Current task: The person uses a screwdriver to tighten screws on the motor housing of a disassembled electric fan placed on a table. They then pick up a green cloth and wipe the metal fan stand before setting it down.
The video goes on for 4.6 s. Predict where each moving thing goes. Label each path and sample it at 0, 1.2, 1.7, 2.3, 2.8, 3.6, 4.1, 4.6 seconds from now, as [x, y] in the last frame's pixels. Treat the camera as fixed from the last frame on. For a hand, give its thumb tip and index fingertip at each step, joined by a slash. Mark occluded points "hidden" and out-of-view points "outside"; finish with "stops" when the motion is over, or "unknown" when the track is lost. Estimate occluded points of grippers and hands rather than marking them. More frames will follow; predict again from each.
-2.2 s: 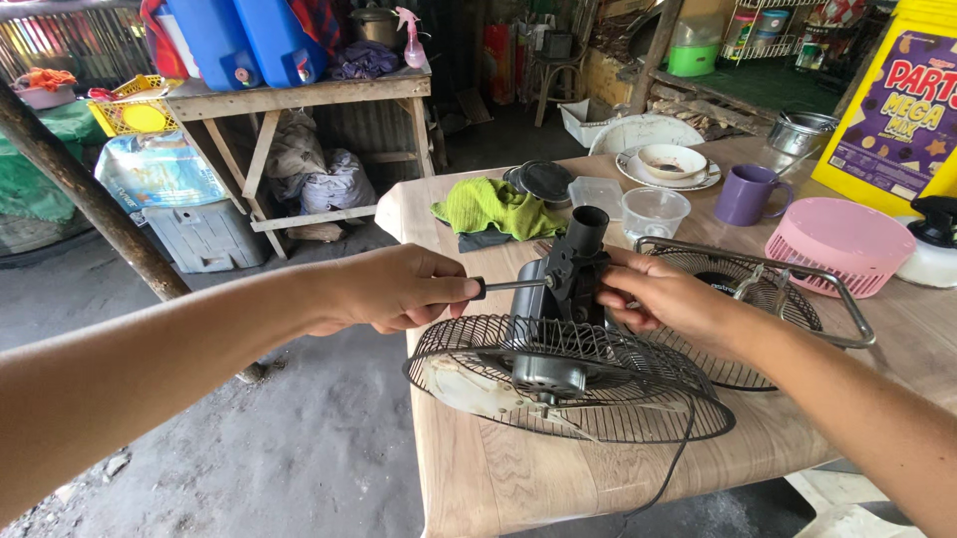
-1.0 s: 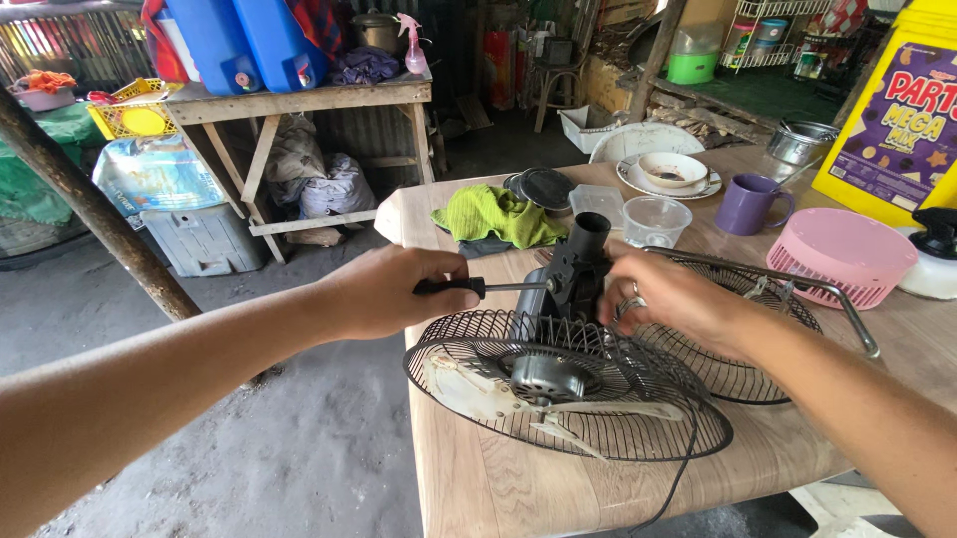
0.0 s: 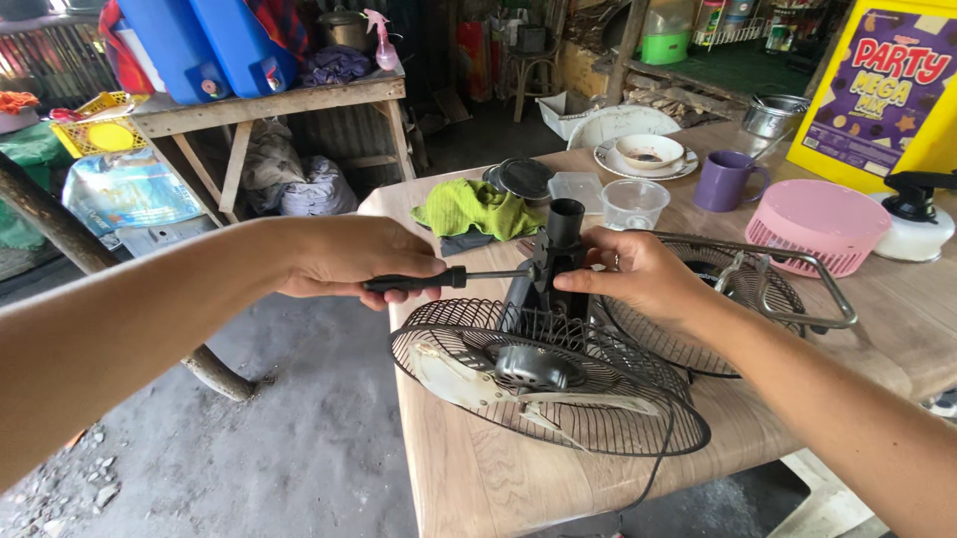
left hand: [441, 264]/[431, 298] [450, 286]/[426, 307] [456, 264]/[428, 280] [419, 261]/[425, 302] [450, 264]/[438, 304] [449, 279]/[423, 318] [460, 288]/[446, 271] [453, 298]/[437, 288]
right hand: [564, 287]/[555, 258] [570, 296]/[558, 263] [564, 287]/[548, 258] [569, 270]/[556, 250] [567, 273]/[549, 247] [557, 286]/[540, 264] [554, 273]/[543, 255] [571, 253]/[559, 262]

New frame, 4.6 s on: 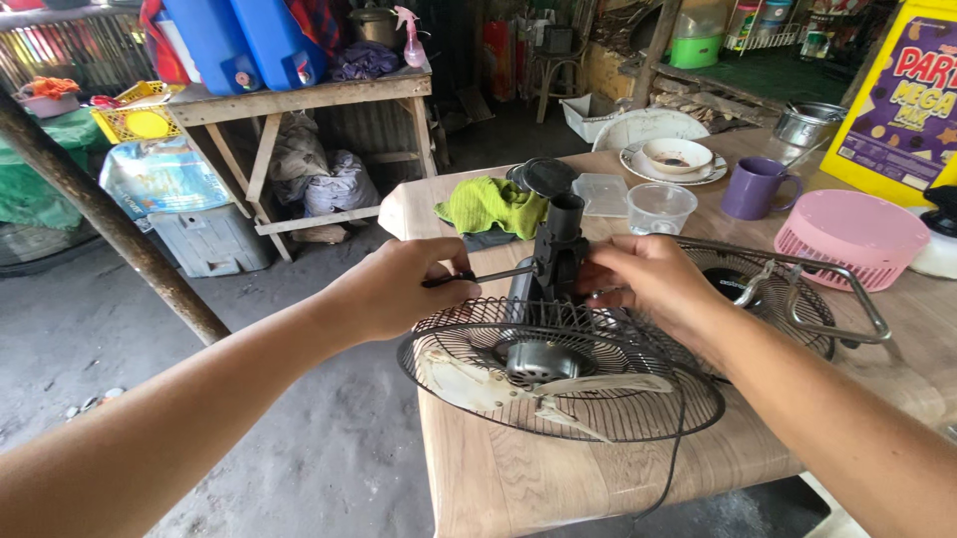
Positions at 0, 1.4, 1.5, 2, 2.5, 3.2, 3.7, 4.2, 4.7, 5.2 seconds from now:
black-handled screwdriver: [471, 279] [468, 286] [468, 287] [469, 285] [468, 286] [453, 294] [445, 297] [441, 295] [434, 290] [448, 291]
fan head with black motor, blades and rear grille: [549, 332] [547, 336] [547, 338] [547, 336] [547, 336] [539, 338] [535, 345] [528, 331] stops
left hand: [476, 295]/[459, 284] [477, 302]/[460, 282] [478, 301]/[461, 288] [478, 300]/[460, 283] [477, 302]/[459, 284] [464, 308]/[453, 287] [452, 307]/[436, 302] [445, 305]/[436, 301] [442, 302]/[437, 294] [458, 300]/[449, 293]
right hand: [594, 254]/[580, 263] [591, 261]/[580, 264] [592, 260]/[585, 267] [585, 268]/[591, 284] [592, 262]/[575, 256] [574, 256]/[562, 267] [569, 276]/[560, 251] [606, 221]/[600, 219] [592, 266]/[593, 259] [565, 230]/[560, 228]

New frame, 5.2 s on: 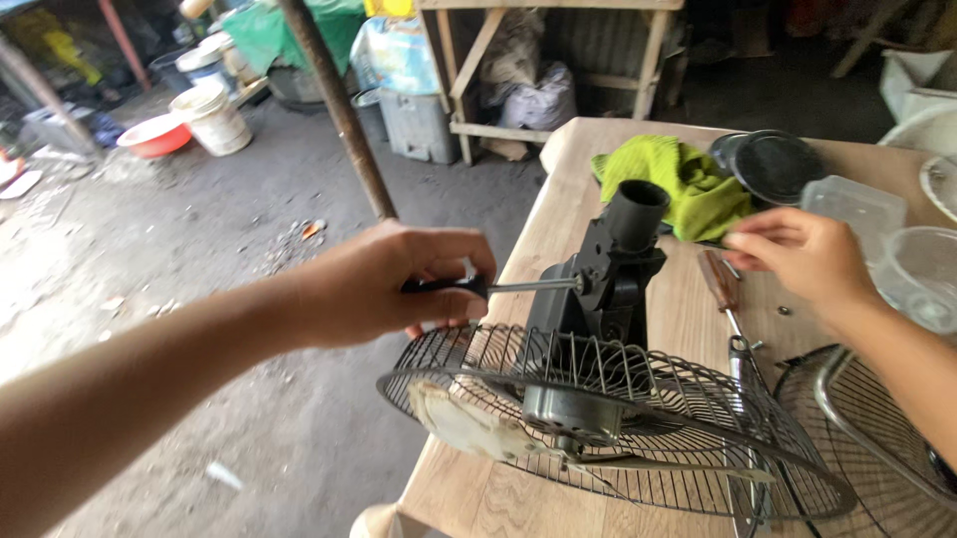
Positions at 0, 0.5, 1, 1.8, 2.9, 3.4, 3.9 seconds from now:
black-handled screwdriver: [480, 288] [457, 317] [446, 331] [451, 316] [462, 297] [464, 298] [474, 285]
fan head with black motor, blades and rear grille: [583, 374] [575, 400] [571, 417] [590, 398] [577, 396] [574, 397] [590, 379]
left hand: [481, 307]/[486, 289] [455, 341]/[460, 319] [443, 356]/[444, 334] [453, 344]/[448, 327] [463, 328]/[458, 289] [466, 329]/[457, 297] [479, 308]/[478, 282]
right hand: [739, 244]/[734, 238] [669, 319]/[652, 287] [670, 343]/[659, 309] [678, 307]/[652, 306] [675, 312]/[660, 286] [673, 316]/[657, 292] [675, 285]/[663, 289]

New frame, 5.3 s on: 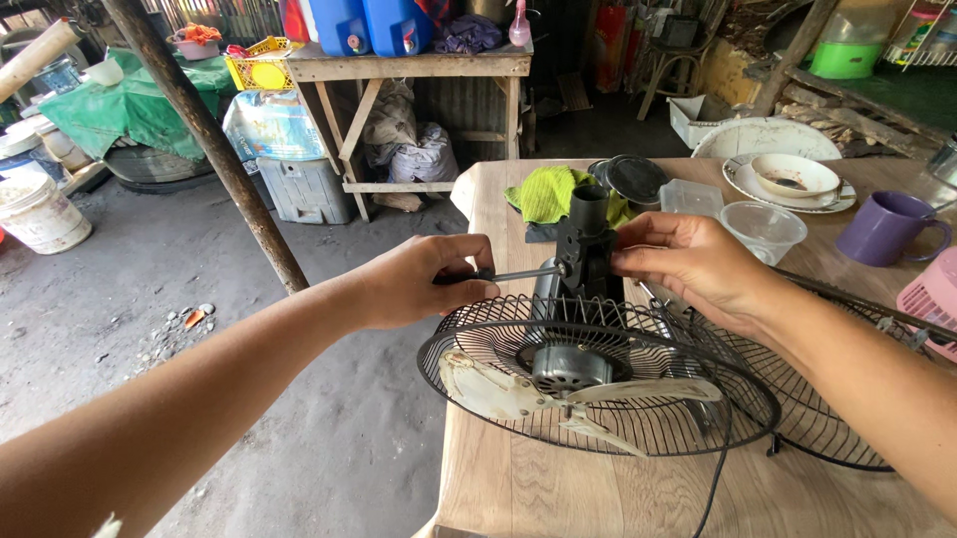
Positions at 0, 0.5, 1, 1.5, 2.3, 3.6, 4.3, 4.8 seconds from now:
left hand: [494, 292]/[480, 285] [491, 297]/[480, 287] [493, 296]/[478, 290] [499, 298]/[482, 290] [506, 295]/[495, 286] [515, 293]/[498, 284] stops
right hand: [625, 260]/[610, 240] [625, 263]/[611, 246] [626, 252]/[613, 257] [653, 218]/[624, 247] [639, 267]/[627, 263] [646, 270]/[633, 268] [650, 231]/[624, 259] [628, 249]/[612, 259]

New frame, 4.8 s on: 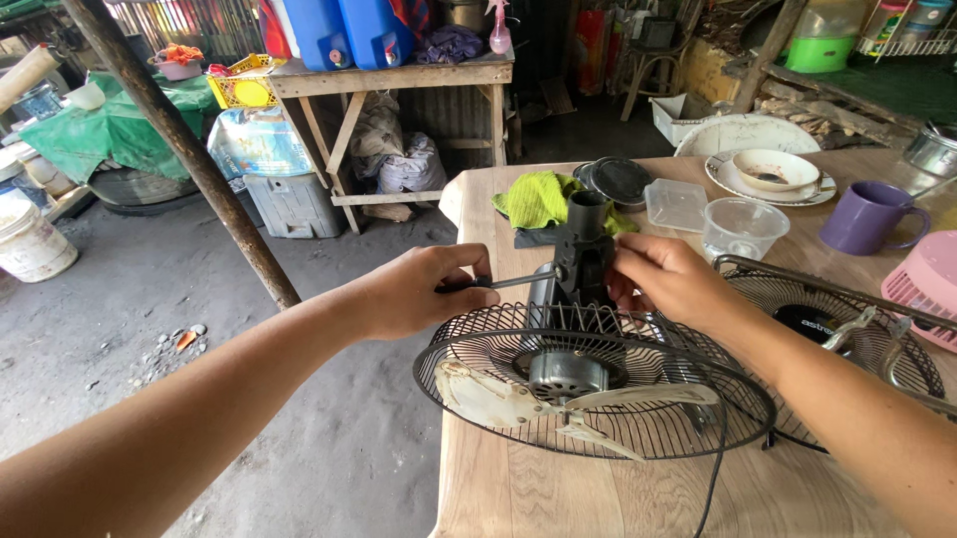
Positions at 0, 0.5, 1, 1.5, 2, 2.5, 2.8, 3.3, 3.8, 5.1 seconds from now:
black-handled screwdriver: [484, 284] [488, 283] [483, 285] [486, 280] [493, 283] [497, 268] [491, 277] [484, 257] [502, 265] [504, 307]
fan head with black motor, blades and rear grille: [573, 344] [573, 343] [572, 345] [575, 343] [578, 341] [575, 336] [578, 333] [582, 330] [583, 339] [586, 359]
left hand: [498, 299]/[482, 292] [500, 299]/[484, 291] [497, 302]/[481, 295] [500, 297]/[481, 289] [486, 283]/[470, 314] [493, 283]/[471, 271] [488, 253]/[459, 286] [465, 250]/[461, 283] [485, 260]/[470, 290] [482, 296]/[478, 330]
right hand: [612, 253]/[597, 264] [613, 255]/[602, 275] [611, 264]/[606, 264] [618, 264]/[594, 249] [628, 255]/[621, 287] [625, 251]/[605, 281] [625, 252]/[606, 274] [641, 254]/[626, 286] [644, 261]/[624, 290] [650, 271]/[644, 292]

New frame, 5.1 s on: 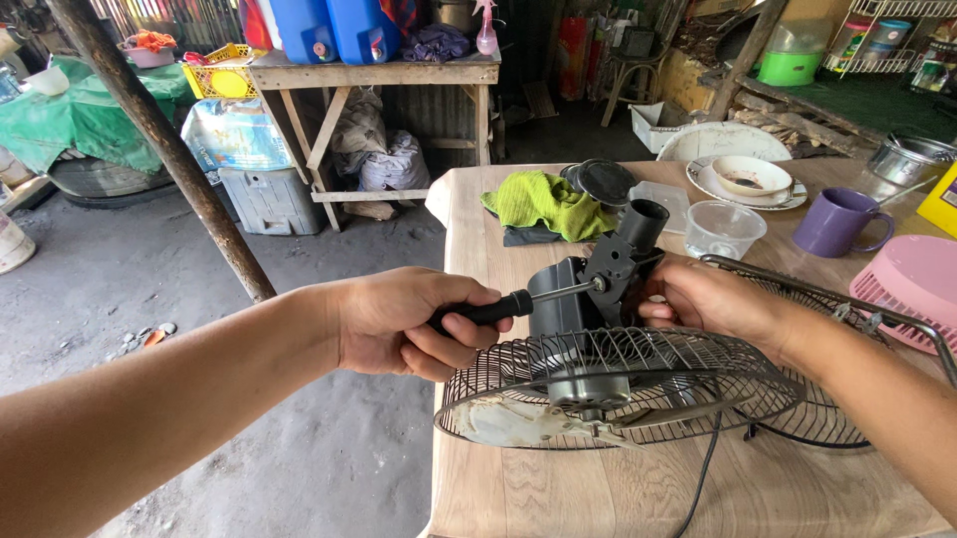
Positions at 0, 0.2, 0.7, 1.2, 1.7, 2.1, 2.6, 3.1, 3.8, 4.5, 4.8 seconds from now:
black-handled screwdriver: [519, 303] [522, 300] [521, 292] [531, 277] [536, 265] [556, 278] [516, 319] [475, 311] [525, 308] [433, 226] [404, 240]
fan head with black motor, blades and rear grille: [588, 357] [588, 354] [588, 351] [590, 347] [587, 340] [595, 337] [633, 369] [624, 370] [667, 411] [589, 250] [509, 251]
left hand: [496, 293]/[494, 326] [504, 300]/[493, 337] [512, 304]/[492, 295] [525, 290]/[515, 266] [515, 272]/[503, 252] [544, 291]/[532, 268] [506, 329]/[488, 327] [471, 319]/[468, 330] [524, 320]/[515, 317] [445, 237]/[443, 249] [410, 249]/[415, 262]
right hand: [650, 271]/[644, 292] [657, 272]/[632, 297] [654, 273]/[644, 300] [667, 279]/[655, 271] [652, 248]/[673, 269] [669, 211]/[650, 230] [722, 276]/[706, 255] [712, 239]/[697, 255] [792, 297]/[767, 271] [724, 181]/[731, 165] [581, 229]/[597, 220]

